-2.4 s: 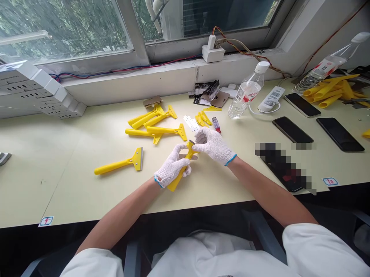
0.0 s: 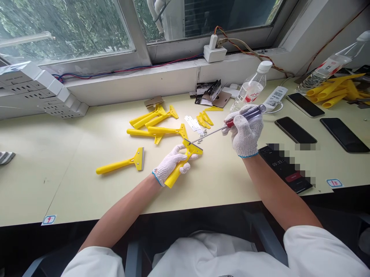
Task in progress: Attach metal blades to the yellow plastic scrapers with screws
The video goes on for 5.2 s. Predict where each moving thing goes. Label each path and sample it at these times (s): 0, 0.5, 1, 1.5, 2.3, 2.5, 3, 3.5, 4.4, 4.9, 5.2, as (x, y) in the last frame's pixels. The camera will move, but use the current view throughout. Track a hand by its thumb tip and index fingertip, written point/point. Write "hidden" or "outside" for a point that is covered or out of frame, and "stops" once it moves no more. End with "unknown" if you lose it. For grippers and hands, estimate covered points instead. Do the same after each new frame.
red and clear handled screwdriver: (228, 125) (227, 125) (227, 124) (228, 125) (225, 127) (224, 126) (224, 126) (224, 125) (215, 135) (221, 146) (224, 151)
left hand: (190, 157)/(188, 148) (190, 158)/(189, 148) (190, 157)/(189, 147) (189, 158)/(191, 147) (188, 157)/(189, 145) (188, 157)/(189, 144) (188, 157)/(190, 144) (187, 157)/(189, 145) (187, 155)/(181, 144) stops
right hand: (236, 115)/(244, 113) (234, 113)/(241, 112) (238, 111)/(242, 111) (240, 112)/(245, 110) (237, 111)/(241, 112) (238, 108)/(239, 115) (238, 108)/(239, 114) (237, 110)/(240, 112) (217, 117)/(223, 122) unknown

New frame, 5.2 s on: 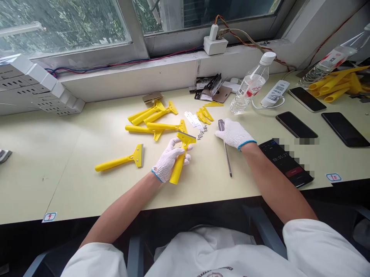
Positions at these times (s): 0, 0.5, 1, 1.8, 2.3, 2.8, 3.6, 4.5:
left hand: (187, 151)/(183, 141) (188, 151)/(183, 142) (189, 152)/(184, 141) (191, 153)/(186, 142) (190, 153)/(185, 142) (195, 157)/(191, 146) (192, 160)/(193, 147) (193, 156)/(190, 146)
right hand: (217, 133)/(223, 128) (207, 133)/(208, 131) (188, 158)/(188, 157) (190, 159)/(191, 158) (197, 147)/(196, 148) (198, 145)/(194, 144) (195, 144)/(199, 141) (220, 126)/(222, 123)

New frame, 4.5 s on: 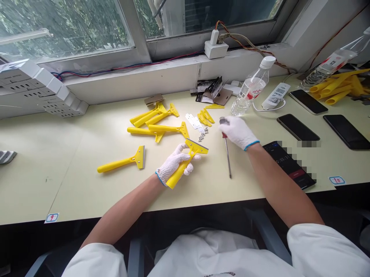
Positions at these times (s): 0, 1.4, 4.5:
red and clear handled screwdriver: (226, 144) (226, 123) hidden
right hand: (220, 128)/(222, 125) (238, 104)/(242, 107) unknown

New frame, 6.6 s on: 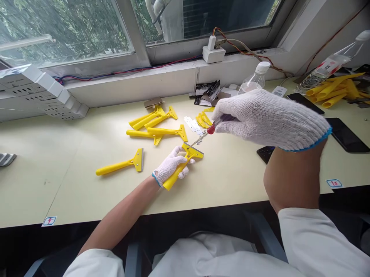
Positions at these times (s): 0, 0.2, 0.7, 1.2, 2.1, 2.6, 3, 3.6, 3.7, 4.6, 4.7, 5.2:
yellow scraper with blade: (180, 167) (180, 167) (182, 168) (153, 165) (116, 169) (117, 162) (118, 159) stops
red and clear handled screwdriver: hidden (205, 134) (206, 132) (222, 176) (232, 166) (219, 145) stops
yellow scraper body: (168, 132) (168, 132) (168, 132) (168, 132) (168, 132) (168, 132) (168, 132) (176, 129) (172, 137) (178, 157) stops
left hand: (189, 160)/(187, 152) (189, 161)/(187, 152) (190, 161)/(188, 152) (158, 163)/(162, 151) (121, 170)/(125, 162) (123, 159)/(118, 151) (131, 149)/(124, 139) (176, 134)/(181, 129) (179, 138)/(181, 124) (186, 145)/(186, 146) stops

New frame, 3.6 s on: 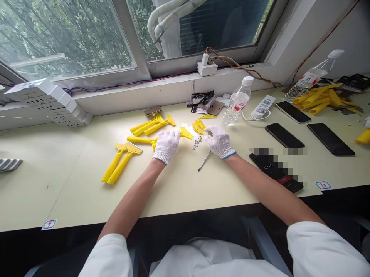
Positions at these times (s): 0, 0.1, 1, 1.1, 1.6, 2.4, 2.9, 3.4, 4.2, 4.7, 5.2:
yellow scraper body: (173, 135) (169, 142) (174, 160) (174, 161) (174, 161) (174, 170) (172, 173) (171, 172) (173, 169) stops
metal blade: hidden hidden hidden hidden (181, 127) (187, 150) (186, 154) (185, 154) (185, 149) stops
small yellow clamp plate: hidden hidden hidden hidden hidden hidden hidden (198, 130) (203, 130) (206, 132) (201, 134)
left hand: (174, 140)/(178, 135) (175, 143)/(178, 130) (182, 150)/(182, 151) (182, 150)/(183, 150) (182, 150)/(182, 148) (187, 159)/(188, 158) (188, 157)/(187, 163) (185, 154)/(185, 158) (186, 154)/(185, 157) (186, 156)/(185, 155) (185, 160)/(187, 156)

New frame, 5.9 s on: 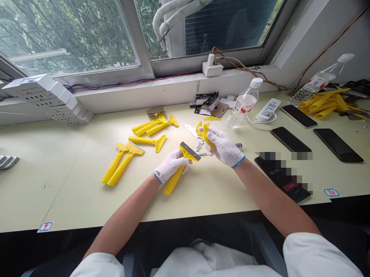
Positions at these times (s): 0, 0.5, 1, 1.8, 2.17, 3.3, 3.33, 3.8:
yellow scraper body: (177, 171) (180, 170) (179, 169) (178, 173) (178, 175) (174, 183) (178, 174) (181, 173)
small yellow clamp plate: (208, 138) (192, 143) (187, 149) (186, 153) (187, 155) (191, 156) stops
right hand: (205, 133)/(200, 132) (200, 145)/(196, 145) (194, 150)/(191, 149) (191, 154)/(190, 149) (192, 157)/(194, 159) (170, 170)/(168, 168) (163, 178)/(161, 175) unknown

